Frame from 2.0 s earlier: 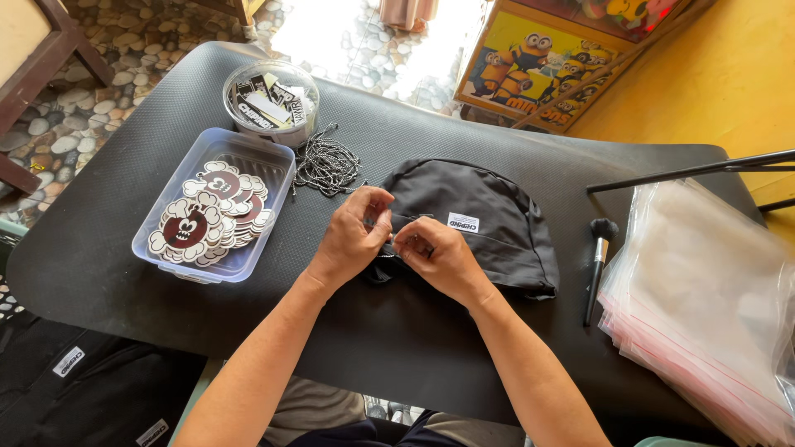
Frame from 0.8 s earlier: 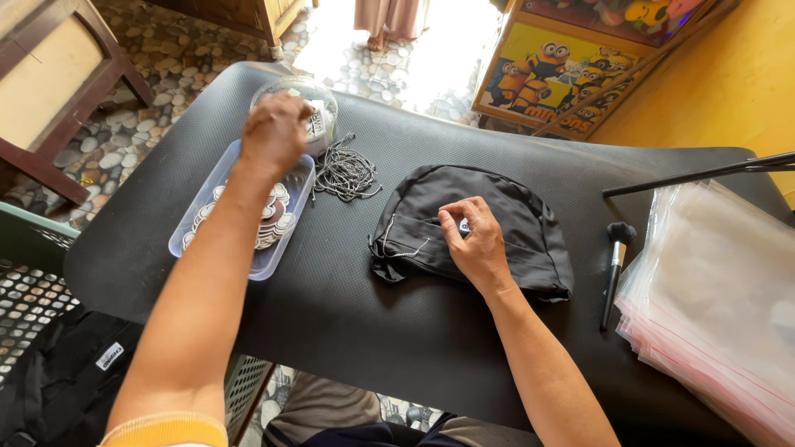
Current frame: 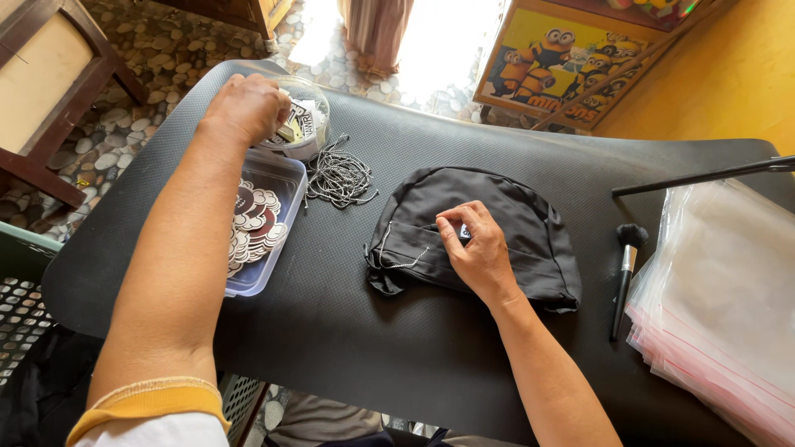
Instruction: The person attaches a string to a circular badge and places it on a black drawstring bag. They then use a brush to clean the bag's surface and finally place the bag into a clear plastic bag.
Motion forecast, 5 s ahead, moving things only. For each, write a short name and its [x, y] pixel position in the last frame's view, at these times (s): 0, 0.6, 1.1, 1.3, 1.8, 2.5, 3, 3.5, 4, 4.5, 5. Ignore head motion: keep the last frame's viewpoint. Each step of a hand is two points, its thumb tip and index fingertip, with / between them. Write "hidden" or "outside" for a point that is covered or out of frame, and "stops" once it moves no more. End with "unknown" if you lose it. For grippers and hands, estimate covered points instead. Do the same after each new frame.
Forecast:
maroon skull-and-crossbones badge: [197, 245] [197, 245] [197, 245] [197, 245] [197, 245] [196, 249] [179, 232] [430, 213] [438, 207] [424, 214] [417, 227]
black and white CHIPIND sticker: [284, 97] [468, 200] [465, 224] stops
left hand: [277, 117]/[277, 128] [452, 194]/[448, 203] [448, 223]/[448, 210] [309, 215]/[297, 200] [224, 243]/[212, 208] [214, 245]/[195, 214] [169, 224]/[166, 220] [428, 215]/[413, 215] [394, 250]/[374, 241] [389, 240]/[381, 245] [385, 241]/[388, 236]
right hand: [441, 221]/[439, 224] [511, 189]/[509, 184] [508, 191]/[510, 187] [505, 193]/[503, 190] [498, 196]/[497, 193] [493, 201]/[489, 198] [487, 205]/[482, 204] [454, 222]/[450, 196] [460, 214]/[459, 195] [443, 219]/[446, 200] [431, 249]/[420, 223]

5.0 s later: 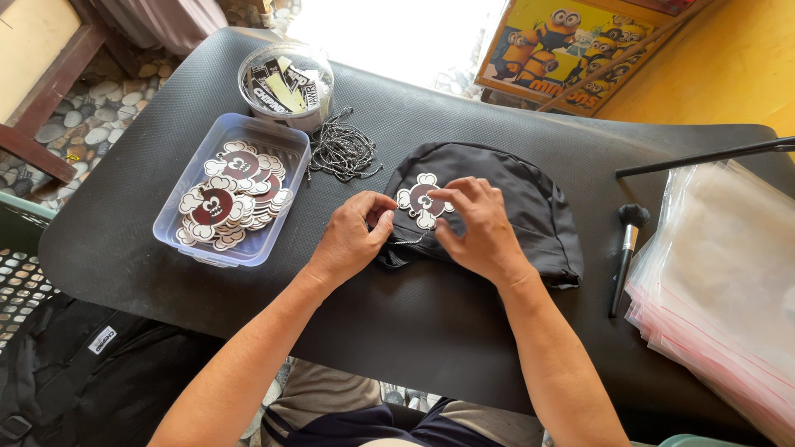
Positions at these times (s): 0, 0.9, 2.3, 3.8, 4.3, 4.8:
maroon skull-and-crossbones badge: [426, 200] [417, 186] [397, 193] stops
thin black-and-white string: [397, 231] [393, 234] [386, 239] stops
left hand: [392, 214]/[396, 209] [389, 204]/[390, 205] [390, 204]/[390, 202] [395, 208]/[385, 194] [392, 209]/[380, 193] [392, 210]/[376, 190]
right hand: [438, 223]/[428, 196] [428, 203]/[425, 193] [409, 216]/[403, 205] stops

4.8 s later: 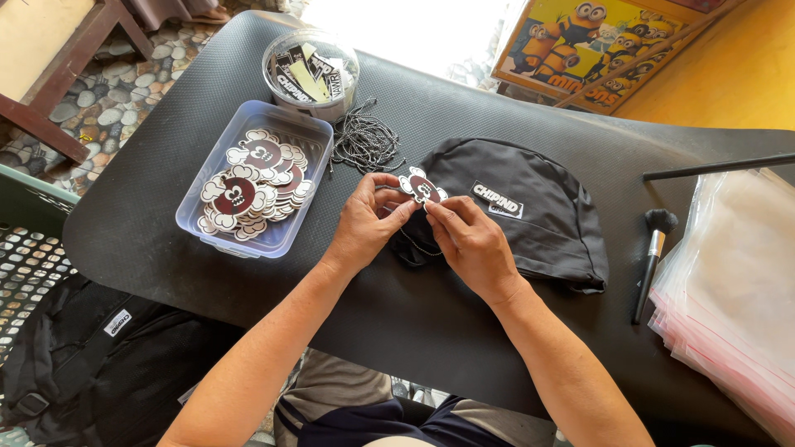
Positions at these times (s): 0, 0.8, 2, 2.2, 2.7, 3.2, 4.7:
maroon skull-and-crossbones badge: [424, 189] [422, 191] [433, 196] [436, 198] [434, 203] [430, 212] [426, 217]
thin black-and-white string: [410, 240] [409, 237] [433, 225] [433, 225] [430, 236] [439, 217] [439, 215]
left hand: [416, 206]/[400, 184] [408, 198]/[394, 175] [434, 220]/[436, 207] [436, 221]/[434, 216] [429, 216]/[426, 215] [434, 213]/[433, 210] [436, 221]/[438, 207]
right hand: [433, 215]/[426, 205] [430, 217]/[425, 210] [445, 204]/[443, 203] [439, 215]/[439, 206] [445, 255]/[447, 248] [449, 223]/[448, 208] [450, 212]/[446, 203]

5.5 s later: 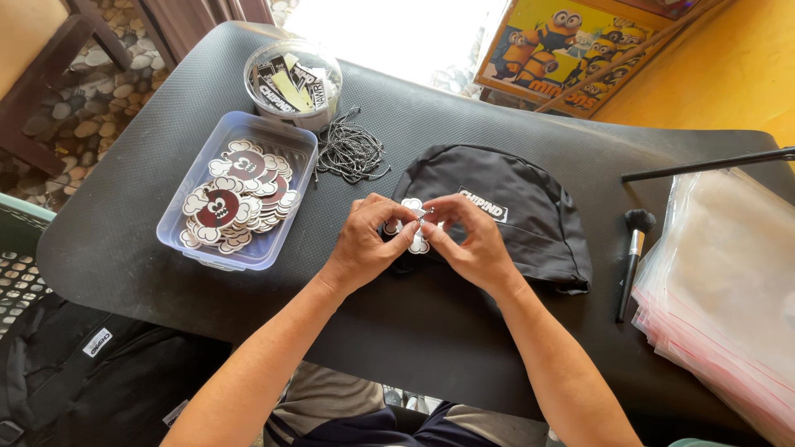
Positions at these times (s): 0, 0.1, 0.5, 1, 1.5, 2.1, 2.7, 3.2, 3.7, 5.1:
right hand: [420, 226]/[424, 205] [421, 223]/[420, 213] [425, 221]/[427, 217] [421, 223]/[421, 218] [422, 220]/[425, 216] [419, 221]/[424, 217] [421, 221]/[425, 217] [425, 220]/[424, 211] [438, 212]/[438, 206] [444, 242]/[434, 242]

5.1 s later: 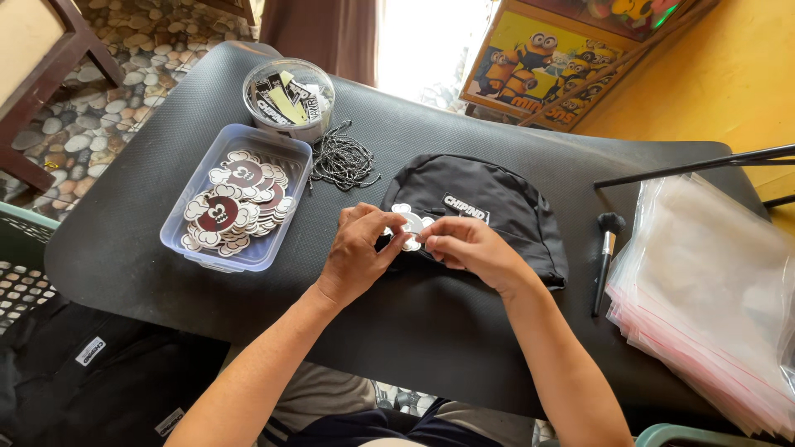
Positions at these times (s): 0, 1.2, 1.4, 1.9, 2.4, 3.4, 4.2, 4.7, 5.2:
thin black-and-white string: [412, 233] [396, 237] [395, 238] [397, 239] [401, 234] [409, 225] [401, 227] stops
left hand: [405, 233]/[406, 224] [401, 239]/[386, 233] [399, 242]/[387, 233] [396, 244]/[387, 234] [396, 242]/[395, 235] [405, 232]/[405, 229] [405, 231]/[397, 229] [403, 233]/[397, 232] [397, 237]/[392, 237]
right hand: [431, 242]/[422, 242] [402, 249]/[393, 229] [405, 246]/[395, 230] [402, 244]/[396, 233] [410, 236]/[408, 225] [425, 226]/[418, 218] [405, 238]/[392, 222] [404, 236]/[396, 223] [406, 239]/[398, 225]

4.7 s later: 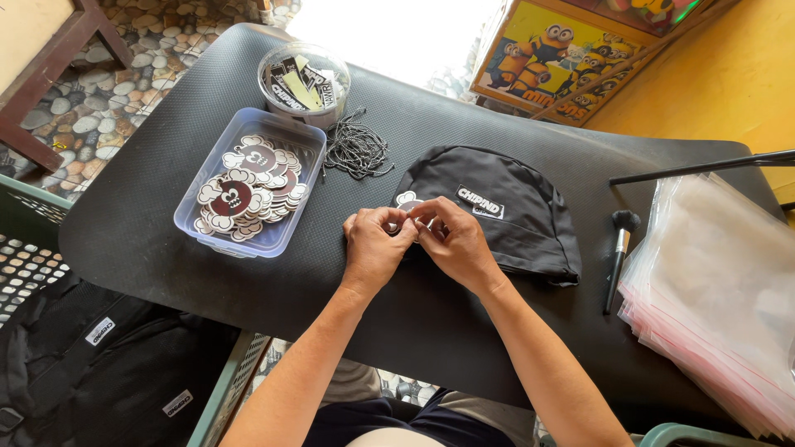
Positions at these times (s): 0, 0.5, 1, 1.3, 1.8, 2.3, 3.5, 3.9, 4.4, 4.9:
right hand: [417, 226]/[410, 212] [420, 229]/[412, 214] [420, 225]/[418, 211] [426, 223]/[433, 220] [415, 224]/[418, 222] [415, 227]/[419, 230] [419, 226]/[419, 221] stops

